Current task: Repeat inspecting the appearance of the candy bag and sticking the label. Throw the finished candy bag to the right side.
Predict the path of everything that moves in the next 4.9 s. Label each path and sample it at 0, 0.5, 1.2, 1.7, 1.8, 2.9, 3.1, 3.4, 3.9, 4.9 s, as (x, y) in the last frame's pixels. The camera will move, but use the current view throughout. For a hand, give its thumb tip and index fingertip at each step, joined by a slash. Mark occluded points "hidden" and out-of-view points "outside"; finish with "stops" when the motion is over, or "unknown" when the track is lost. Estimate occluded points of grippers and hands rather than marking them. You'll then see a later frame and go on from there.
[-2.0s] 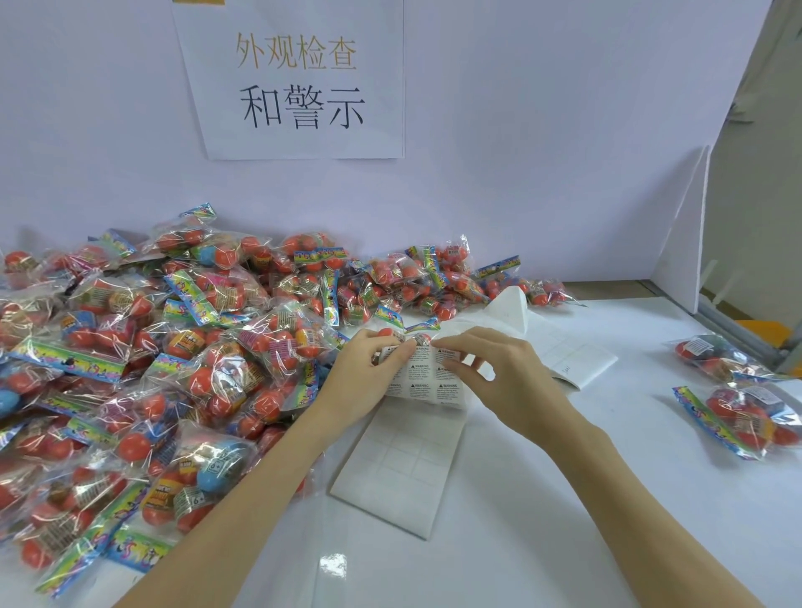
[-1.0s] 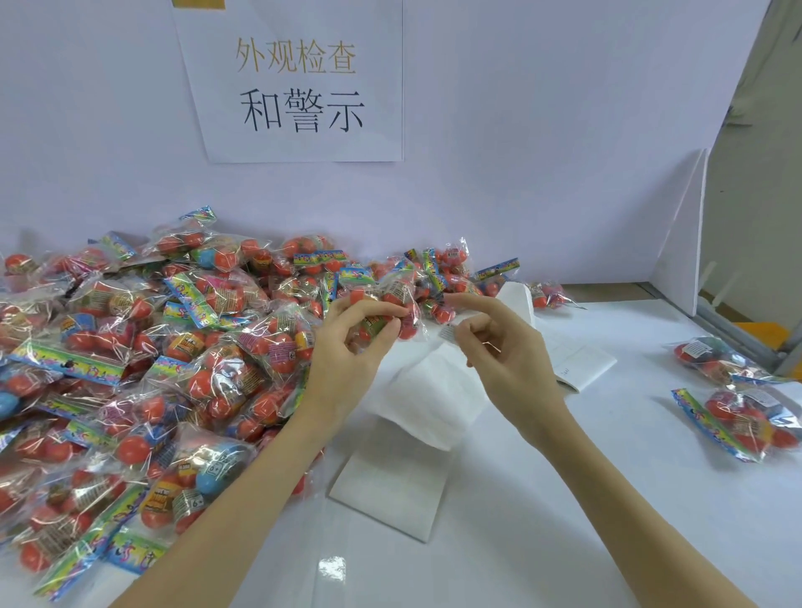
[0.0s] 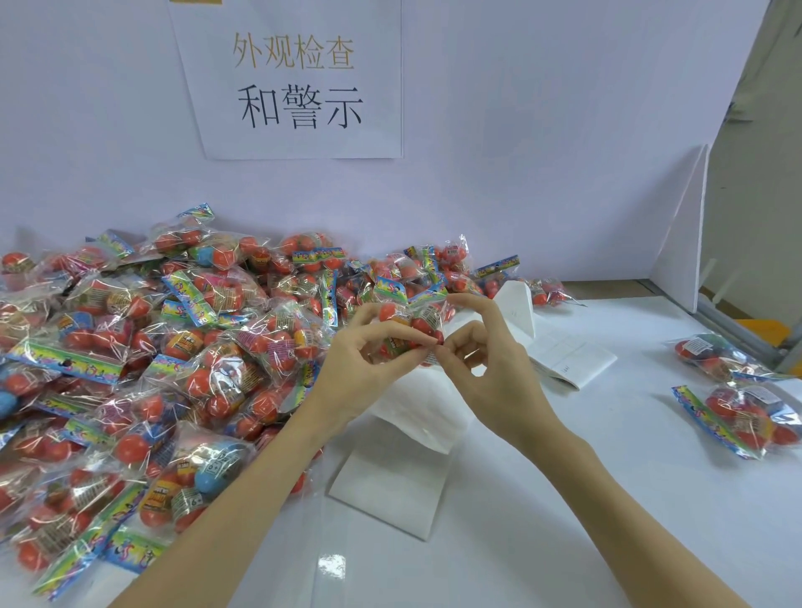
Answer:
clear candy bag with red and blue eggs: hidden hidden hidden hidden hidden hidden hidden (314, 358) (386, 328) (438, 350)
left hand: (428, 351)/(432, 337) (418, 340)/(397, 263) (413, 335)/(390, 267) (411, 333)/(386, 271) (419, 340)/(392, 272) (375, 332)/(386, 317) (370, 356)/(357, 326) (343, 347)/(350, 324) (352, 294)/(375, 276) (409, 320)/(402, 342)
right hand: (437, 349)/(447, 303) (434, 338)/(453, 311) (429, 343)/(438, 360) (428, 341)/(423, 353) (428, 344)/(432, 360) (515, 279)/(470, 280) (468, 309)/(434, 316) (451, 324)/(424, 333) (432, 344)/(425, 306) (467, 310)/(453, 334)

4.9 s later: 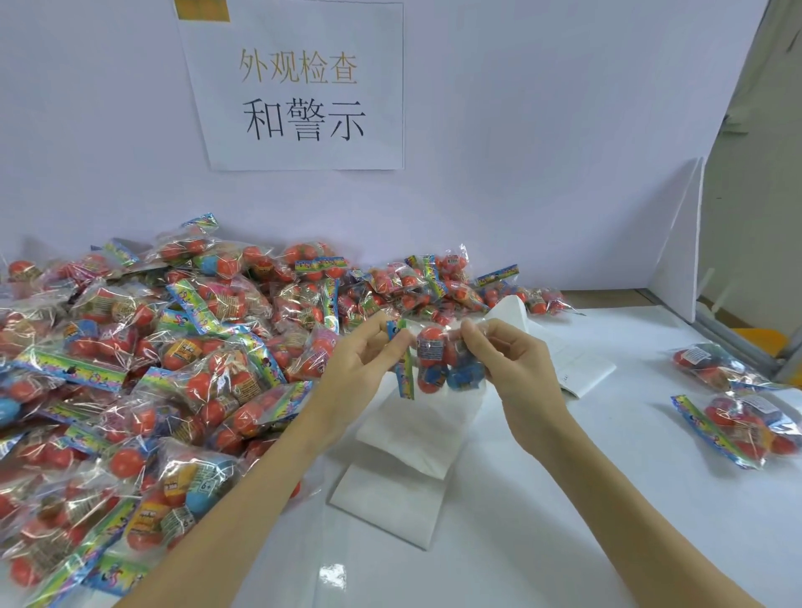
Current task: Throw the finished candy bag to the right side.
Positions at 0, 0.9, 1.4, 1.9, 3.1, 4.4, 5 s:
clear candy bag with red and blue eggs: (439, 359) (436, 355) (430, 365) (428, 353) (418, 339) (436, 339) (421, 351)
left hand: (410, 329)/(403, 351) (405, 328)/(404, 335) (411, 341)/(402, 345) (397, 337)/(391, 327) (385, 322)/(396, 321) (411, 333)/(379, 280) (393, 317)/(401, 320)
right hand: (468, 319)/(454, 343) (436, 347)/(435, 339) (459, 328)/(431, 337) (443, 344)/(442, 338) (452, 335)/(445, 336) (440, 360)/(433, 334) (443, 347)/(433, 361)

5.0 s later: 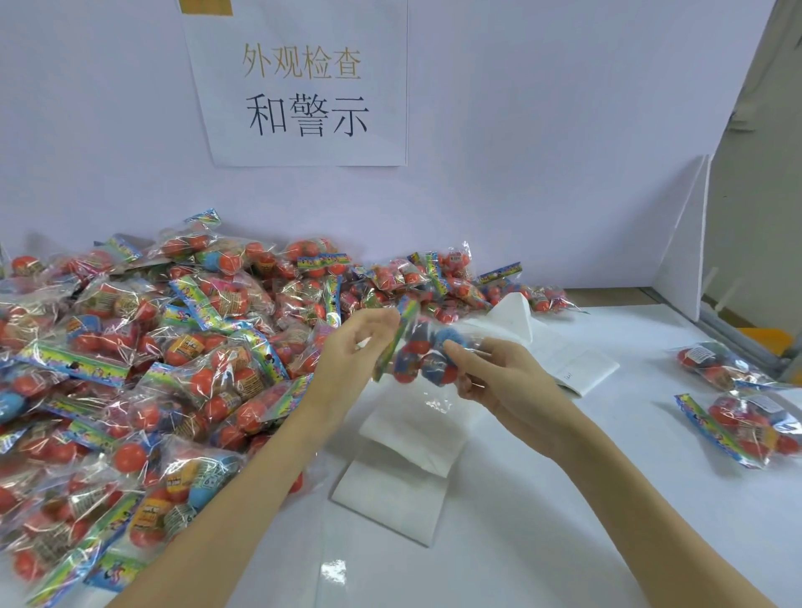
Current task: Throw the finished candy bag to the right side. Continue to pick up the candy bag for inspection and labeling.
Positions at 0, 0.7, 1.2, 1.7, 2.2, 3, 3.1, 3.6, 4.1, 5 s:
clear candy bag with red and blue eggs: (424, 349) (412, 337) (374, 315) (397, 324) (399, 335) (390, 318) (403, 322) (411, 330) stops
small white warning label: hidden hidden hidden (442, 348) (434, 335) (455, 328) (448, 337) (434, 351) (438, 347) (429, 347)
left hand: (396, 314)/(403, 317) (385, 297)/(402, 309) (363, 326)/(392, 324) (427, 348)/(425, 352) (419, 339)/(423, 368) (407, 336)/(413, 308) (415, 341)/(421, 315) (410, 342)/(430, 326) (427, 343)/(433, 320) (419, 341)/(419, 295)
right hand: (446, 344)/(436, 358) (433, 352)/(436, 354) (407, 486)/(400, 399) (452, 356)/(451, 346) (451, 355)/(446, 338) (467, 328)/(464, 304) (460, 334)/(462, 300) (447, 347)/(454, 313) (452, 344)/(457, 312) (461, 341)/(459, 323)

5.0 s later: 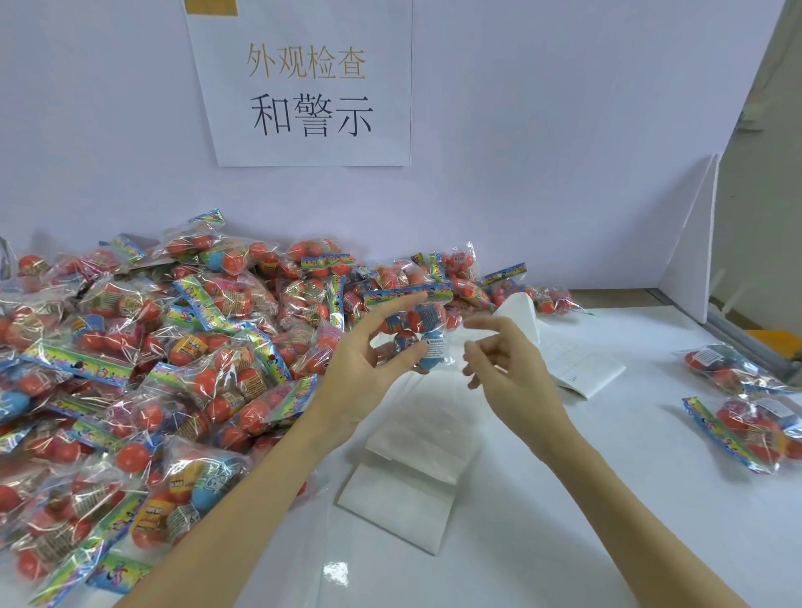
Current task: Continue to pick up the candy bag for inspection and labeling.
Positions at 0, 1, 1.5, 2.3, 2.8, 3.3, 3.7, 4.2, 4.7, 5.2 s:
clear candy bag with red, pink and orange eggs: (320, 351) (320, 351) (353, 353) (434, 354) (444, 371) (451, 376) (442, 364) (448, 367) (433, 348) (442, 378)
left hand: (423, 343)/(423, 296) (386, 312)/(386, 297) (384, 350)/(368, 328) (412, 334)/(404, 313) (409, 335)/(413, 345) (415, 342)/(420, 355) (415, 349)/(413, 352) (425, 348)/(431, 350) (407, 341)/(406, 348) (417, 342)/(416, 339)
right hand: (466, 342)/(463, 324) (631, 265)/(538, 240) (497, 308)/(474, 309) (448, 354)/(445, 344) (461, 339)/(455, 350) (483, 320)/(474, 340) (481, 318)/(455, 330) (469, 338)/(455, 327) (464, 338)/(455, 339) (461, 341)/(444, 357)

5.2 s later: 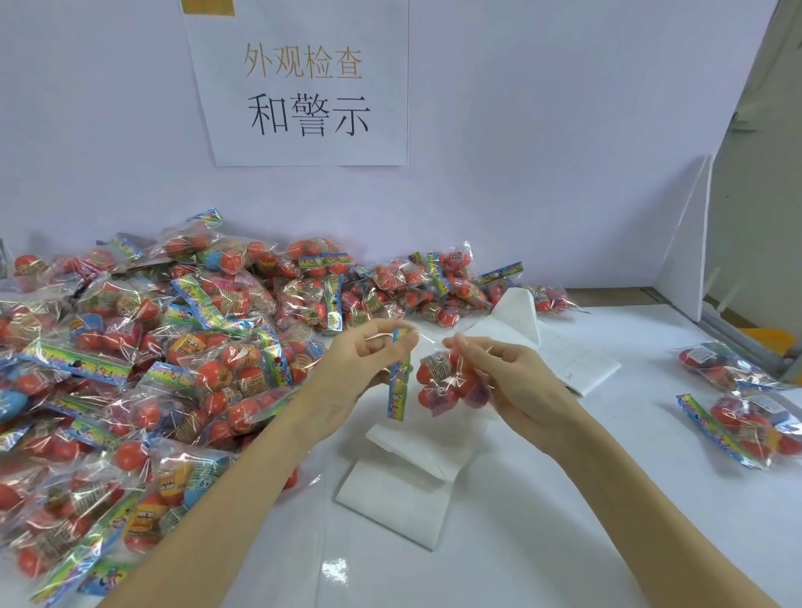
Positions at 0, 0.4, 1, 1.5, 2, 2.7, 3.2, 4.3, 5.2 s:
clear candy bag with red, pink and orange eggs: (439, 375) (448, 367) (432, 357) (437, 373) (447, 312) (428, 323) (436, 319) (406, 331) (410, 341)
left hand: (414, 340)/(414, 337) (412, 336)/(396, 353) (404, 344)/(403, 347) (405, 331)/(414, 352) (421, 350)/(434, 328) (408, 342)/(401, 349) (416, 328)/(413, 322) (420, 354)/(421, 360) (414, 356)/(419, 370)
right hand: (458, 339)/(441, 355) (487, 313)/(450, 330) (469, 325)/(451, 335) (465, 332)/(445, 338) (488, 306)/(448, 344) (463, 325)/(449, 352) (447, 339)/(464, 329) (444, 363)/(438, 354) (440, 356)/(433, 347)

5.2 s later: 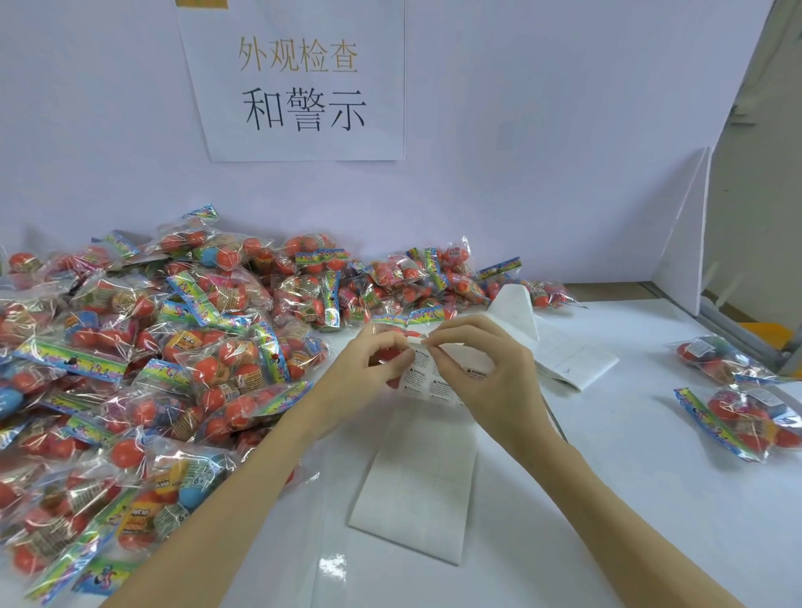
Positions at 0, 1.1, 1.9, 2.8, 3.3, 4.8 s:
clear candy bag with red, pink and orange eggs: (407, 336) (390, 314) (410, 316) (415, 320) (416, 318) (655, 209)
small white warning label: (420, 345) (445, 331) (427, 350) (428, 354) (426, 355) hidden
left hand: (411, 351)/(417, 365) (377, 314)/(400, 298) (417, 345)/(424, 312) (424, 343)/(427, 314) (424, 346)/(384, 267) (369, 302)/(379, 296)
right hand: (437, 351)/(430, 342) (457, 328)/(451, 336) (440, 343)/(439, 354) (437, 341)/(431, 348) (436, 342)/(426, 352) (607, 265)/(574, 232)

